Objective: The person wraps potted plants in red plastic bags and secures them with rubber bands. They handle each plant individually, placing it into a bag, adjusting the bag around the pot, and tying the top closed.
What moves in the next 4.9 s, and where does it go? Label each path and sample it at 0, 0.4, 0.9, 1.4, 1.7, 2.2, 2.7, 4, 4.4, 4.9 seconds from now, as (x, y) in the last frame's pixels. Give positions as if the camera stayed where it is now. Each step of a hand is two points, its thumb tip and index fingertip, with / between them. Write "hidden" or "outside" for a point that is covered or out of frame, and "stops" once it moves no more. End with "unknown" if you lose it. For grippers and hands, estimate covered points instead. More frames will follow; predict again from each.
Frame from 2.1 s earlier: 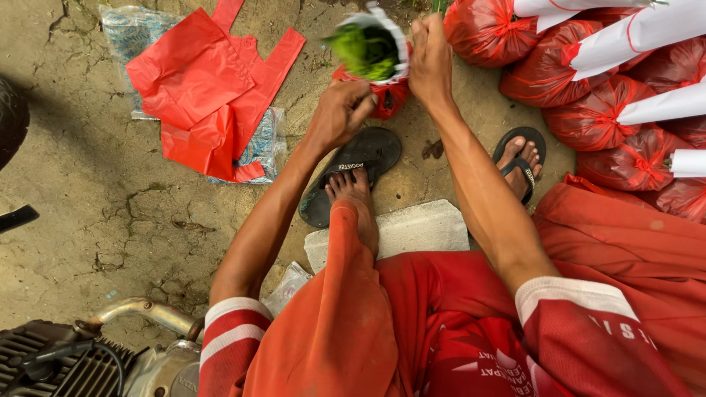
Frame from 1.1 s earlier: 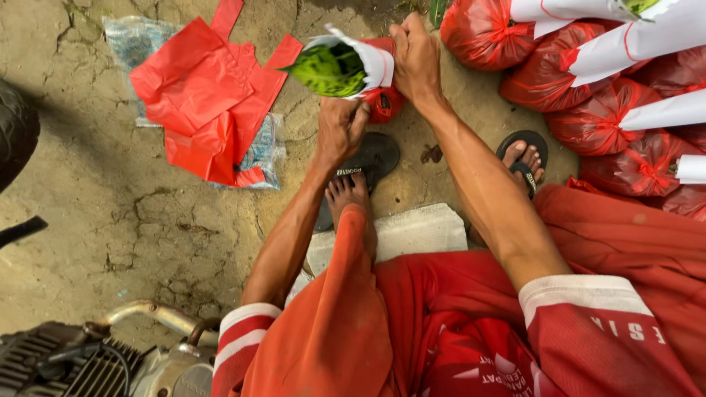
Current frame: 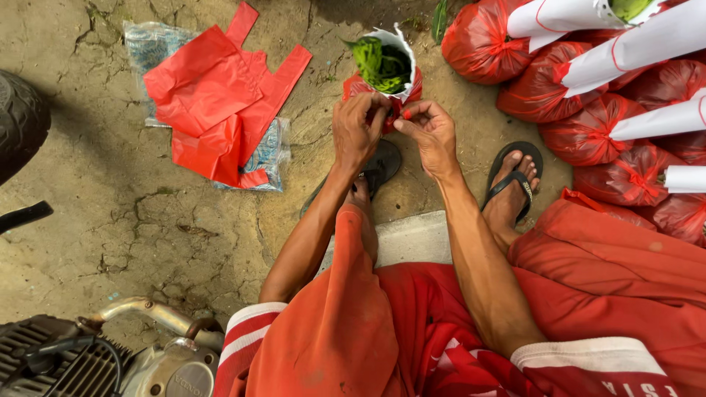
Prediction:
paper-wrapped plant in red bag: (383, 84) (383, 85) (383, 87) (377, 91) (381, 86) (385, 89) (387, 87) (293, 19) stops
red plastic bag: (205, 84) (205, 84) (205, 84) (205, 84) (205, 84) (205, 84) (205, 84) (196, 115) (210, 126) (288, 143)
left hand: (385, 110)/(379, 106) (386, 111)/(373, 100) (387, 113)/(382, 91) (390, 113)/(375, 104) (388, 113)/(372, 110) (379, 112)/(376, 105) (381, 108)/(378, 100) (241, 128)/(232, 128) (233, 140)/(242, 129) (273, 156)/(272, 141)
right hand: (397, 122)/(405, 116) (402, 128)/(393, 118) (403, 127)/(394, 121) (399, 111)/(403, 111) (399, 109)/(399, 110) (399, 109)/(391, 107) (406, 97)/(405, 93) (353, 112)/(348, 110) (332, 127)/(325, 127) (363, 119)/(349, 115)

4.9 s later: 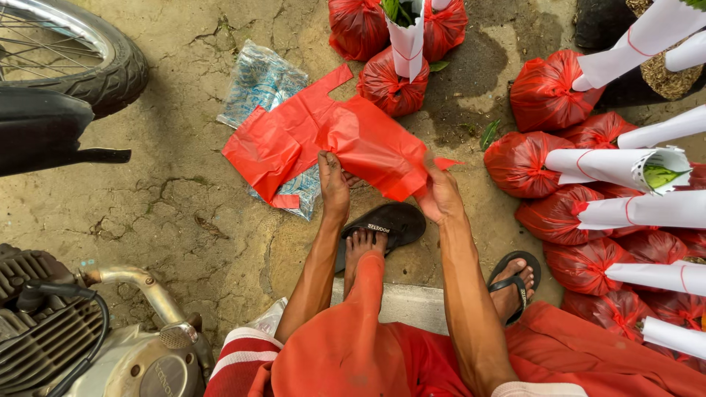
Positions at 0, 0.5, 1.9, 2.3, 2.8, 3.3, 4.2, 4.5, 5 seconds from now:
red plastic bag: (375, 146) (374, 150) (412, 151) (408, 144) (426, 164) (438, 168) (451, 181) (451, 176) (445, 175)
paper-wrapped plant in red bag: (538, 164) (538, 164) (538, 164) (538, 164) (538, 164) (538, 164) (538, 164) (538, 164) (546, 148)
left hand: (333, 159)/(332, 149) (331, 156)/(337, 153) (389, 146)/(387, 150) (370, 159)/(360, 142) (380, 156)/(371, 139) (398, 158)/(392, 139) (404, 189)/(408, 189) stops
right hand: (426, 157)/(411, 152) (417, 164)/(408, 162) (432, 154)/(436, 160) (453, 149)/(456, 150) (466, 152)/(462, 148) (451, 168)/(458, 162) (526, 178)/(518, 180) (525, 172)/(538, 187) (536, 160)/(548, 155)

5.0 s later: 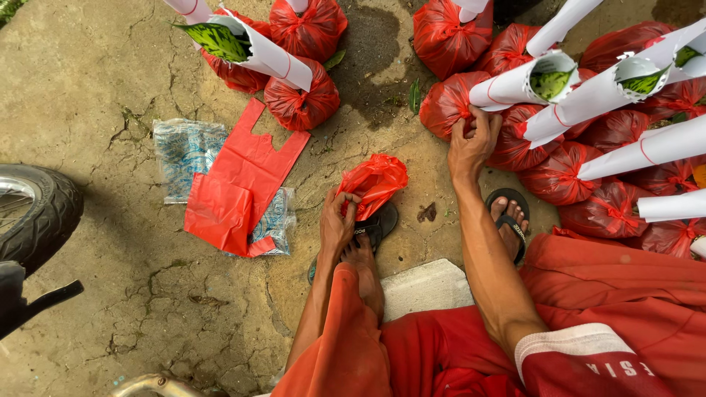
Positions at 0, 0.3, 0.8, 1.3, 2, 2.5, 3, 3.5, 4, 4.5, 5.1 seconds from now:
red plastic bag: (373, 184) (373, 183) (369, 181) (365, 178) (366, 172) (375, 168) (375, 197) (346, 179) (333, 189) (338, 169) (391, 143)
paper-wrapped plant in red bag: (466, 104) (467, 103) (364, 48) (351, 67) stops
paper-wrapped plant in black pot: (514, 8) (514, 8) (514, 8) (514, 8) outside (480, 102) (408, 149) (407, 168) (384, 185) (380, 175) (377, 194)
left hand: (353, 202)/(356, 202) (352, 202)/(356, 201) (351, 199)/(353, 198) (350, 191)/(348, 185) (349, 184)/(341, 169) (362, 181)/(355, 157) (375, 197)/(353, 160) (321, 156)/(347, 146) (319, 153)/(337, 158) (328, 172)/(342, 161) (357, 134)/(353, 143)
right hand: (462, 120)/(471, 111) (465, 114)/(473, 114) (376, 61)/(378, 46) outside outside (508, 152)/(489, 144) (425, 182)/(434, 194) (420, 191)/(410, 192) (401, 205)/(394, 199) (415, 183)/(423, 194) (416, 193)/(430, 201)

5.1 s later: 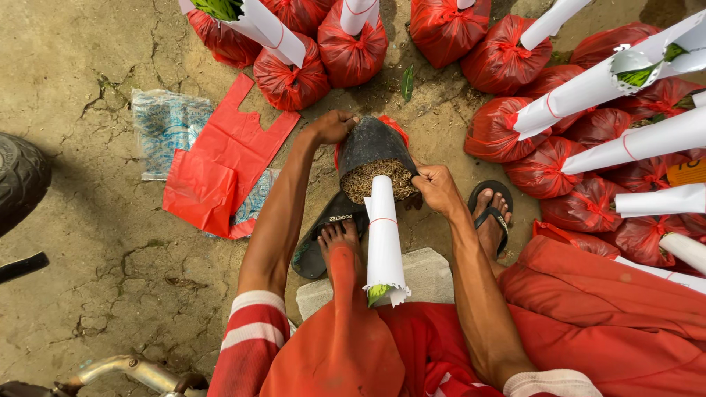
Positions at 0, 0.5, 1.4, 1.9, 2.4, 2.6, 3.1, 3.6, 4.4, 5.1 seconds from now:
red plastic bag: (393, 129) (389, 133) (381, 126) (389, 125) (386, 125) (387, 127) (388, 125) (405, 118) (375, 117) (353, 162)
paper-wrapped plant in black pot: (378, 179) (377, 183) (377, 186) (375, 189) (374, 183) (373, 180) (377, 173) (390, 155) (386, 148) (395, 157)
left hand: (359, 117)/(354, 126) (364, 117)/(360, 130) (361, 118)/(363, 106) (374, 127)/(375, 122) (385, 126)/(391, 117) (382, 150)/(381, 118) (389, 147)/(369, 121) (348, 148)/(346, 144) (347, 149)/(348, 154) (347, 146)/(345, 158)
right hand: (416, 181)/(429, 189) (414, 182)/(427, 190) (414, 178)/(425, 186) (412, 179)/(419, 185) (391, 145)/(397, 132) (393, 142)/(397, 135) (393, 141)/(405, 148) (416, 137)/(424, 134) (395, 128)/(401, 114) (387, 131)/(383, 123)

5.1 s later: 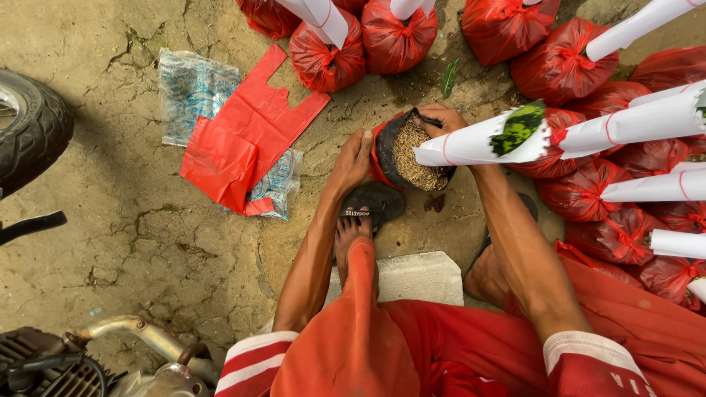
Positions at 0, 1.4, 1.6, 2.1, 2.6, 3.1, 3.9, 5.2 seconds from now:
red plastic bag: (377, 152) (363, 145) (364, 151) (369, 141) (364, 142) (372, 122) (397, 116) (428, 118)
paper-wrapped plant in black pot: (421, 152) (400, 139) (401, 138) (411, 135) (403, 141) (409, 145) (393, 166) (393, 128)
left hand: (374, 136)/(370, 147) (362, 127)/(361, 132) (362, 129)/(359, 136) (360, 125)/(364, 140) (352, 134)/(348, 130) (363, 124)/(364, 124) (364, 125)/(367, 130) (352, 116)/(347, 122)
right hand: (417, 124)/(413, 116) (438, 147)/(433, 140) (443, 142)/(439, 137) (454, 140)/(453, 136) (438, 146)/(446, 138) (441, 127)/(440, 123) (412, 146)/(433, 146) (430, 142)/(437, 139)

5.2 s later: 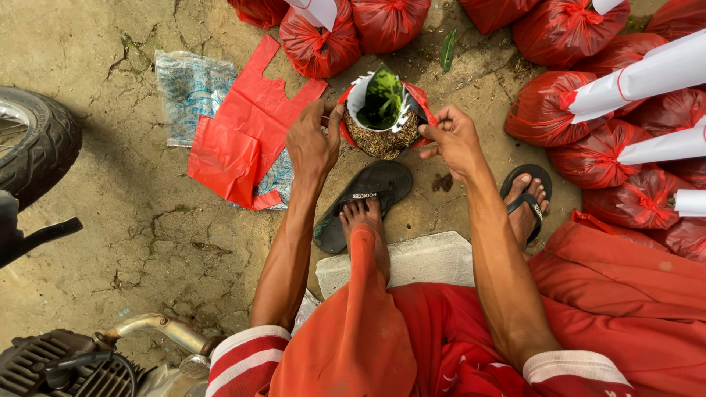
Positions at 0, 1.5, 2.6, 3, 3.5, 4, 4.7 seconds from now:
red plastic bag: (417, 103) (359, 142) (357, 143) (361, 137) (369, 117) (377, 154) (376, 152)
paper-wrapped plant in black pot: (382, 117) (389, 131) (386, 132) (390, 127) (394, 121) (394, 130) (386, 128)
left hand: (339, 109)/(335, 115) (372, 179)/(341, 117) (384, 175)/(374, 107) (387, 153)/(356, 89) (383, 128)/(367, 79) (371, 124)/(363, 98) (358, 117)/(340, 106)
right hand: (423, 128)/(430, 123) (436, 143)/(450, 109) (392, 179)/(388, 99) (391, 171)/(386, 99) (382, 121)/(387, 83) (410, 122)/(411, 108) (408, 110)/(427, 107)

